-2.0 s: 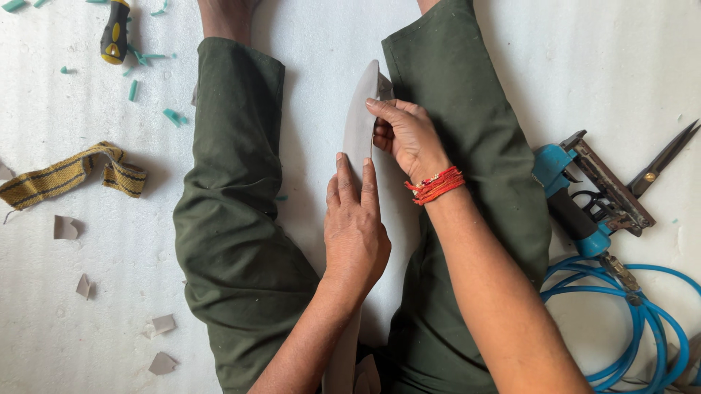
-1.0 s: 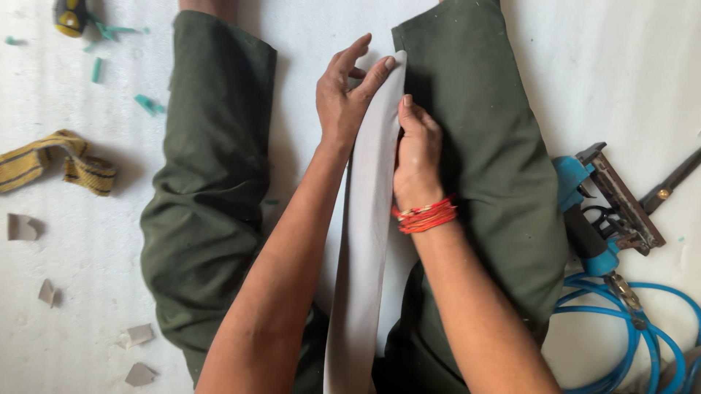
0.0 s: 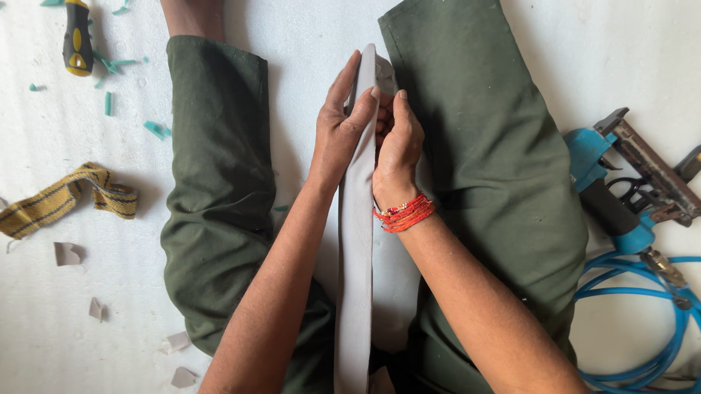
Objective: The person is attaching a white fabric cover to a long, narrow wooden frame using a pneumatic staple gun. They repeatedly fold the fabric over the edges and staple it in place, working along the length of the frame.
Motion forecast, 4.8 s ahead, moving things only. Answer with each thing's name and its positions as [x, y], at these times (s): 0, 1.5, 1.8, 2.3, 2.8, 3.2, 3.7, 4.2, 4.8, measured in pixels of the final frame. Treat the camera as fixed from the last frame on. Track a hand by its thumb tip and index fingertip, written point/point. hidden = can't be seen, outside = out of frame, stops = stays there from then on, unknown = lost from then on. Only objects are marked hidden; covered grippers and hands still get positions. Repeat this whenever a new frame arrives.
left hand: [374, 93]/[356, 57] [377, 114]/[360, 64] [381, 119]/[361, 65] [378, 118]/[357, 63] [381, 119]/[359, 63] [381, 122]/[358, 64] [381, 122]/[358, 65] [385, 129]/[357, 65] [375, 127]/[352, 62]
right hand: [405, 92]/[372, 95] [384, 84]/[383, 93] [384, 83]/[385, 90] [379, 90]/[383, 99] [377, 90]/[386, 93] [378, 96]/[378, 97] [383, 88]/[384, 104] [377, 97]/[381, 117] [376, 96]/[374, 107]

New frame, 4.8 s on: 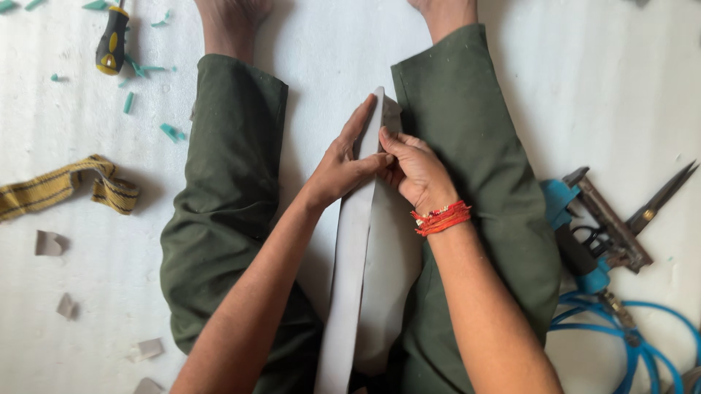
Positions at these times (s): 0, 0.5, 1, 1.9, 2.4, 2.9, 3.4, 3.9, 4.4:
long wooden frame with white fabric cover: [357, 241] [367, 232] [363, 233] [353, 224] [353, 226] [354, 227] [350, 234] [351, 227] [348, 238]
left hand: [385, 152]/[371, 95] [376, 86]/[353, 62] [386, 106]/[363, 70] [378, 110]/[366, 72] [378, 110]/[365, 73] [377, 110]/[366, 74] [364, 148]/[341, 107] [374, 72]/[344, 46] [360, 122]/[342, 81]
right hand: [388, 126]/[384, 135] [386, 129]/[378, 136] [381, 118]/[370, 122] [381, 127]/[371, 138] [378, 128]/[375, 136] [379, 132]/[376, 137] [375, 140]/[371, 142] [375, 137]/[369, 142] [367, 140]/[363, 141]

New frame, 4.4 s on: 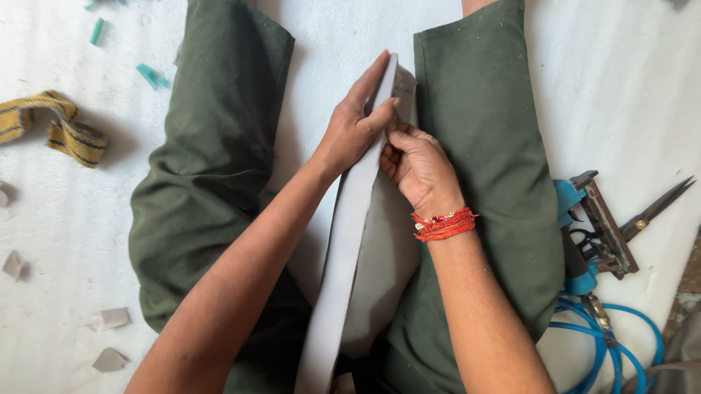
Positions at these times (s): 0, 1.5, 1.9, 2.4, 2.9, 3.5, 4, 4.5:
long wooden frame with white fabric cover: [353, 224] [461, 280] [513, 265] [531, 265] [535, 261] [521, 254] [373, 235] [367, 243]
blue pneumatic staple gun: [586, 230] [572, 224] outside [652, 285] [690, 287] outside [611, 199] [599, 229]
left hand: [393, 103]/[382, 51] [531, 196]/[538, 125] [558, 217]/[559, 152] [563, 221]/[563, 151] [560, 224]/[566, 152] [536, 223]/[526, 130] [387, 122]/[348, 61] [367, 249]/[362, 183]
right hand: [392, 124]/[388, 124] [543, 242]/[587, 205] [653, 306]/[655, 300] [616, 326]/[638, 302] [634, 315]/[656, 286] [647, 287]/[667, 269] [572, 205]/[621, 166] [411, 176]/[402, 162]

